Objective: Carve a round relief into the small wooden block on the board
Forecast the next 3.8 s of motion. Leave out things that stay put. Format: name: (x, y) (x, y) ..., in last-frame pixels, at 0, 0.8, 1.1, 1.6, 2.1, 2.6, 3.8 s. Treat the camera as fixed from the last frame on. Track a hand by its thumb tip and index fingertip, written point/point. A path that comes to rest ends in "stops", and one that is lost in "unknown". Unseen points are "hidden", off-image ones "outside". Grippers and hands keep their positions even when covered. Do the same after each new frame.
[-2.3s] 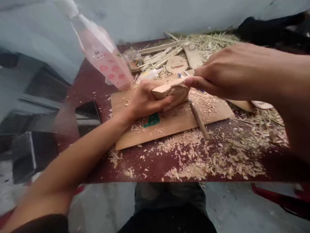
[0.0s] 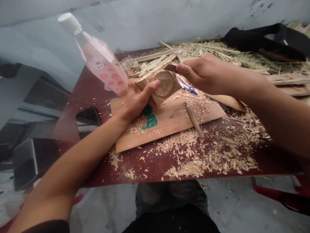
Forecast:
small carved wooden block: (163, 85) (168, 89) (166, 88) (166, 84) (161, 78) (163, 86) (162, 89)
yellow utility knife: (185, 71) hidden hidden (190, 74) (191, 73) (184, 76) (184, 79)
left hand: (160, 80)/(148, 93) (170, 90)/(156, 96) (168, 90)/(154, 95) (164, 89)/(159, 71) (161, 81)/(150, 58) (171, 95)/(155, 54) (178, 89)/(147, 43)

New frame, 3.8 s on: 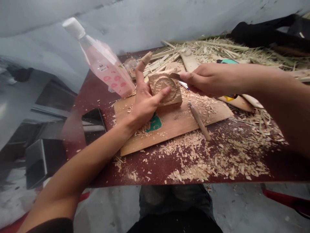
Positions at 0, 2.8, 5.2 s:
small carved wooden block: (165, 90) (162, 92) (170, 105)
yellow utility knife: (188, 79) (189, 92) (209, 67)
left hand: (181, 90)/(150, 43) (155, 70)/(152, 73) (167, 106)/(173, 81)
right hand: (173, 78)/(200, 91) (175, 103)/(191, 95) unknown

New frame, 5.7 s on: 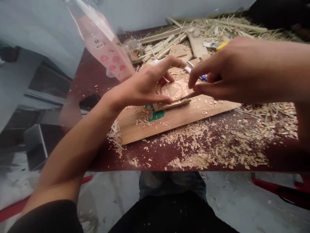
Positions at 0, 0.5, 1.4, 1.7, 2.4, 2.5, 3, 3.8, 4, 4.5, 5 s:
small carved wooden block: (174, 93) (174, 93) (177, 102) stops
wooden-handled chisel: (195, 94) (191, 94) (188, 67) (184, 68) (186, 72) (178, 83) (182, 81) (180, 79) (186, 71) (176, 86) (182, 70)
hinged pair of bamboo slats: (258, 94) (258, 94) (258, 94) (258, 94) hidden (178, 60) (176, 51) (173, 17) hidden (174, 66) (242, 36)
left hand: (173, 99)/(175, 71) (179, 104)/(181, 74) (199, 82)/(188, 90) (196, 83)/(187, 90) (195, 85)/(188, 94) (193, 84)/(184, 96) (194, 84)/(184, 96) (192, 84)/(180, 97) (193, 85)/(186, 96) (194, 86)/(185, 96) (191, 84)/(189, 93)
right hand: (191, 86)/(190, 88) (194, 99)/(195, 94) (179, 75)/(189, 75) (215, 75)/(215, 66) unknown

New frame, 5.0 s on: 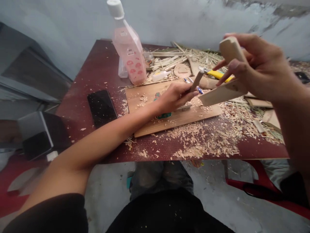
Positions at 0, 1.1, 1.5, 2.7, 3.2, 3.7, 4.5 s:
hinged pair of bamboo slats: (230, 74) (239, 99) (215, 105) (237, 95) (227, 104) (220, 109) (215, 120)
right hand: (223, 73)/(213, 48) (261, 90)/(252, 83) (218, 101)/(214, 92) (267, 61)/(253, 68) unknown

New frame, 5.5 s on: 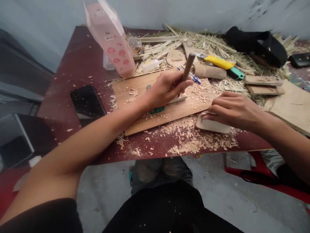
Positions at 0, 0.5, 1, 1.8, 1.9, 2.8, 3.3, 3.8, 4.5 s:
wooden-handled chisel: (187, 70) (186, 70) (186, 70) (187, 70) (188, 69) (188, 74) (190, 73) (187, 76) (187, 71)
hinged pair of bamboo slats: (213, 124) (206, 110) (203, 101) (223, 84) (224, 88) (219, 95) stops
hinged pair of bamboo slats: (264, 85) (264, 85) (264, 85) (264, 85) (264, 85) (264, 85) (262, 72) (250, 76) (224, 85)
right hand: (202, 116)/(211, 115) (198, 97)/(204, 95) (193, 110)/(199, 94) (210, 97)/(230, 79) (211, 99)/(230, 83) (227, 103)/(221, 87) (251, 69)/(252, 61) unknown

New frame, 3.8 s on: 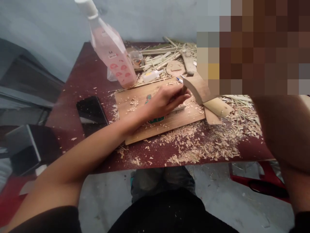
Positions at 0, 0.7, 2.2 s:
wooden-handled chisel: (184, 89) (184, 84) (187, 79)
hinged pair of bamboo slats: (246, 89) (219, 100) (176, 102)
left hand: (189, 97)/(183, 102) (191, 97)/(186, 100) (186, 100)/(187, 97)

